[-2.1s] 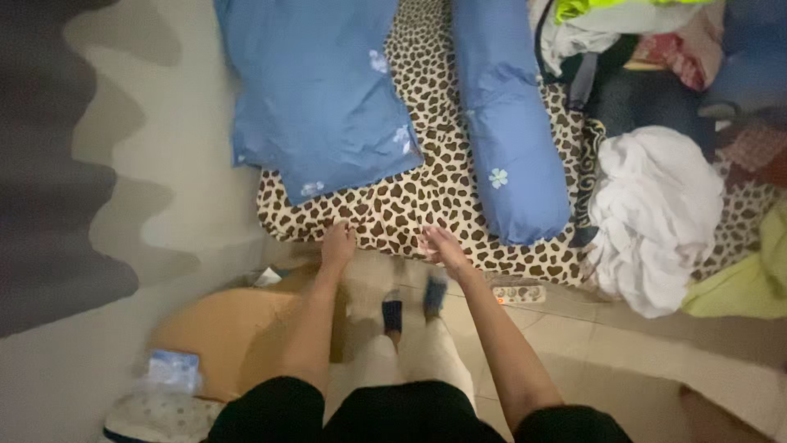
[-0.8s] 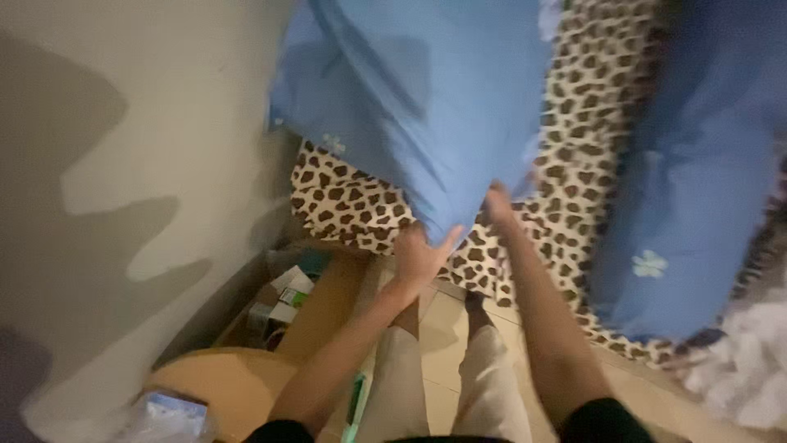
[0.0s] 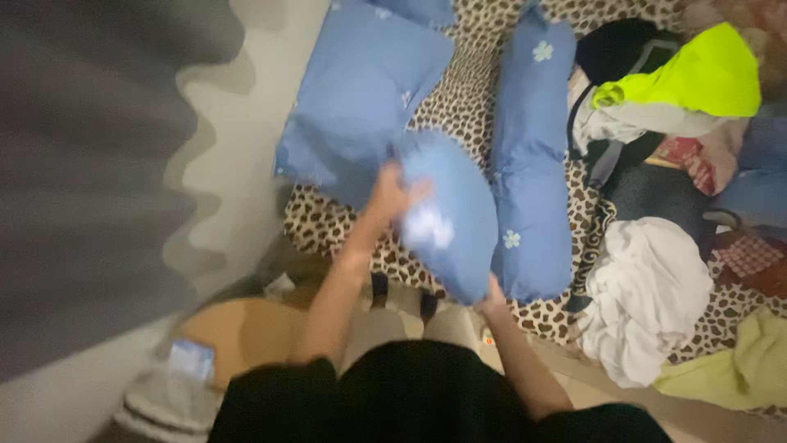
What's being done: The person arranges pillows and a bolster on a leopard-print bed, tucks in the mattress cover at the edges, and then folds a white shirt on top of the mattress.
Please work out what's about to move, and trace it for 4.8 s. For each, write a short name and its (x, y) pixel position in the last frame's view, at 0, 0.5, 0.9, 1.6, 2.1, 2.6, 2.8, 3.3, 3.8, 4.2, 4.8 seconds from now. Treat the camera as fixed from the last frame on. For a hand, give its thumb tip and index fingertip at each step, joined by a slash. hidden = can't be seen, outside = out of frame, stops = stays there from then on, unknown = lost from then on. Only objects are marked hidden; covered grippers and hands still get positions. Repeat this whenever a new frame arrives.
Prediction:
large blue pillow with white flowers: (445, 212) (391, 89) (374, 95) (362, 102) (373, 115) (419, 101) (501, 103) (537, 177) stops
leopard-print mattress cover: (473, 123) (473, 123) (473, 123) (473, 123) (473, 123) (473, 123) (473, 123) (473, 123) (473, 123) (396, 148) (390, 140)
left hand: (435, 191)/(426, 174) (291, 49)/(271, 39) (290, 172)/(284, 179) (348, 178)/(349, 176) (300, 160)/(320, 166) (357, 139)/(377, 144) (446, 157)/(464, 161) (410, 224)/(410, 223) (360, 204)/(353, 191) (341, 170)/(322, 157) (332, 164)/(327, 144)
right hand: (479, 248)/(465, 247) (472, 135)/(467, 134) (391, 204)/(394, 198) (405, 162)/(402, 169) (420, 158)/(419, 173) (468, 101)/(468, 97) (552, 134)/(561, 118) (527, 227)/(537, 217) (400, 199)/(398, 190) (397, 185)/(400, 185) (365, 177)/(370, 179)

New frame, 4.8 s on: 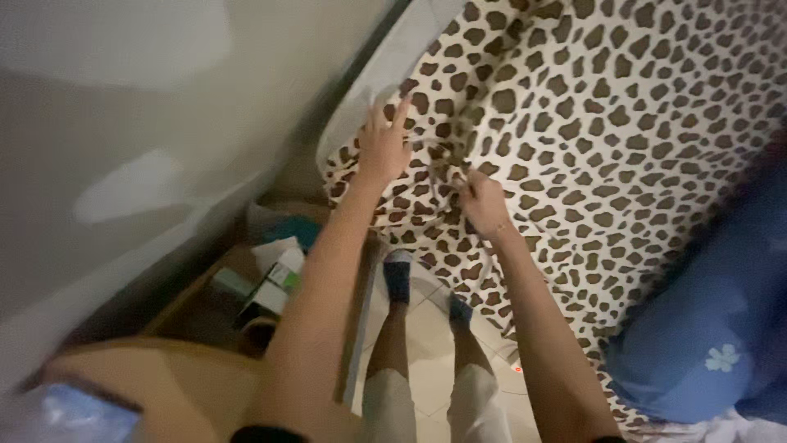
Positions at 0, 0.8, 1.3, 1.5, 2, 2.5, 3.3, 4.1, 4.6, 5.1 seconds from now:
leopard-print mattress cover: (566, 160) (555, 158) (562, 176) (527, 172) (513, 176) (514, 183) (553, 241) (553, 241) (586, 268) (559, 258)
left hand: (399, 134)/(398, 90) (304, 155)/(304, 133) (332, 168)/(345, 147) (288, 150)/(295, 115) (310, 174)/(291, 163) (311, 175)/(301, 174) (412, 211)/(360, 181) (417, 234)/(387, 210) (386, 228)/(371, 214) (327, 203)/(333, 208)
right hand: (459, 181)/(466, 185) (427, 198)/(429, 194) (354, 237)/(354, 202) (328, 236)/(331, 204) (372, 232)/(370, 217) (387, 244)/(382, 229) (437, 260)/(415, 235) (483, 262)/(470, 242) (441, 270)/(423, 253) (388, 197)/(367, 177)

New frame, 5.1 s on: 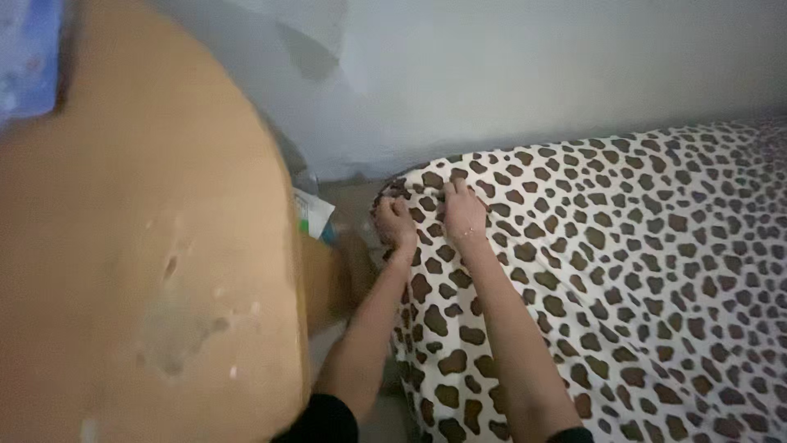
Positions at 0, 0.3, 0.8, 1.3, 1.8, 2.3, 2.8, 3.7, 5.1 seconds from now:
leopard-print mattress cover: (590, 283) (580, 269) (580, 281) (564, 268) (561, 267) (550, 265) (554, 265) (629, 335) outside
left hand: (401, 196)/(400, 207) (391, 188)/(392, 190) (403, 210)/(388, 210) (397, 213)/(405, 206) (391, 183)/(393, 172) (389, 191)/(391, 194) (391, 199)/(390, 210) (440, 336)/(434, 311) outside
right hand: (454, 202)/(448, 176) (437, 199)/(432, 187) (412, 195)/(424, 180) (400, 198)/(419, 182) (420, 174)/(423, 162) (402, 171)/(406, 161) (409, 155)/(427, 165) (460, 366)/(486, 341) outside

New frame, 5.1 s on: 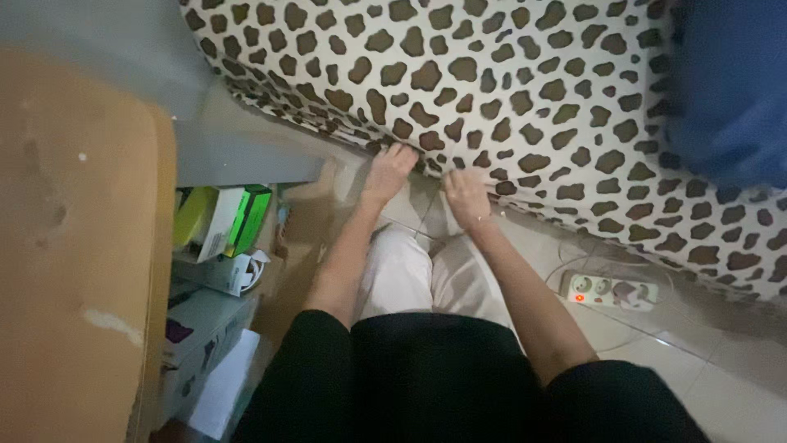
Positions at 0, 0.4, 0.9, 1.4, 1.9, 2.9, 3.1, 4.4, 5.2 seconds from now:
leopard-print mattress cover: (492, 98) (460, 79) outside stops
left hand: (406, 168)/(411, 158) (445, 182)/(450, 169) outside outside outside outside outside unknown
right hand: (451, 190)/(449, 178) (470, 190)/(475, 173) outside outside outside outside outside unknown

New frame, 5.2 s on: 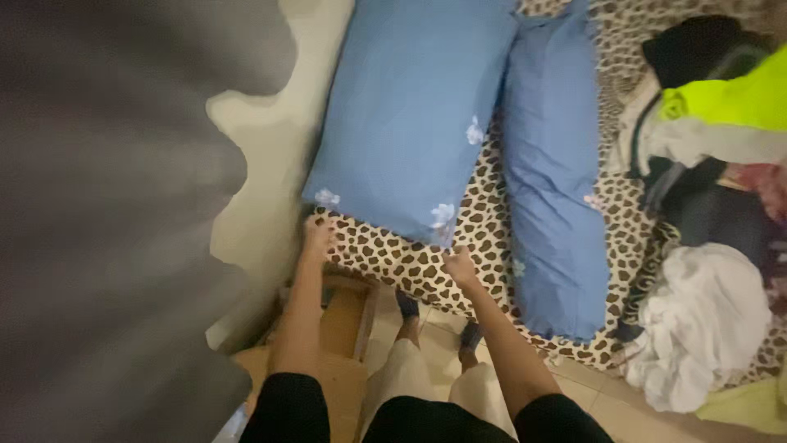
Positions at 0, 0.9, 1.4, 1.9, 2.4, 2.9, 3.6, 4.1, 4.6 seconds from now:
long blue bolster: (553, 178) (537, 199) (503, 204) (527, 259) (548, 261) (536, 143) (599, 111) (537, 158) (534, 116)
left hand: (328, 219)/(315, 213) (419, 263)/(402, 245) (524, 278)/(500, 275) (587, 286)/(574, 273) (605, 339)/(624, 305) (648, 234)/(649, 183) (495, 255)/(482, 232) (555, 205)/(523, 162) (515, 151)/(518, 125)
right hand: (444, 258)/(453, 248) (549, 256)/(588, 249) (552, 298)/(550, 300) (629, 315)/(620, 302) (619, 269)/(607, 262) (663, 156)/(658, 148) (552, 203)/(555, 189) (577, 124)/(591, 118) (629, 40)/(625, 49)

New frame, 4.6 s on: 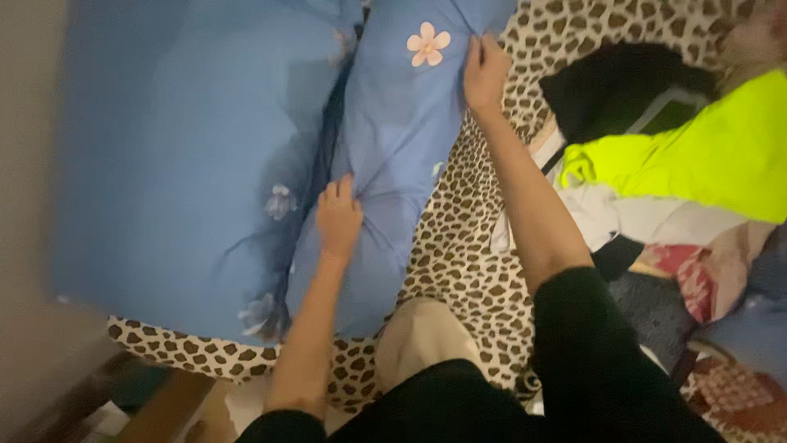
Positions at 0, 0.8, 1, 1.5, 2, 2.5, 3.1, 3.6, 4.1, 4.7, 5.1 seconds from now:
long blue bolster: (393, 148) (390, 163) (389, 173) (400, 241) stops
small blue pillow with flowers: outside outside outside outside outside (327, 28) (363, 83) (340, 116) (354, 142) (367, 117) outside
left hand: (354, 200)/(346, 172) (388, 260)/(370, 233) (320, 129)/(303, 90) (294, 115)/(285, 75) (283, 123)/(269, 89) (198, 141)/(198, 140) (252, 189)/(262, 203) (229, 238)/(216, 242) (228, 248)/(218, 202) (246, 203)/(256, 188) outside
right hand: (475, 44)/(478, 54) (393, 96)/(407, 60) (351, 134)/(342, 100) (338, 42)/(380, 44) outside (421, 149)/(436, 145) (444, 191)/(457, 191) (432, 211)/(465, 185) (459, 207)/(453, 195) (484, 137)/(465, 131) outside

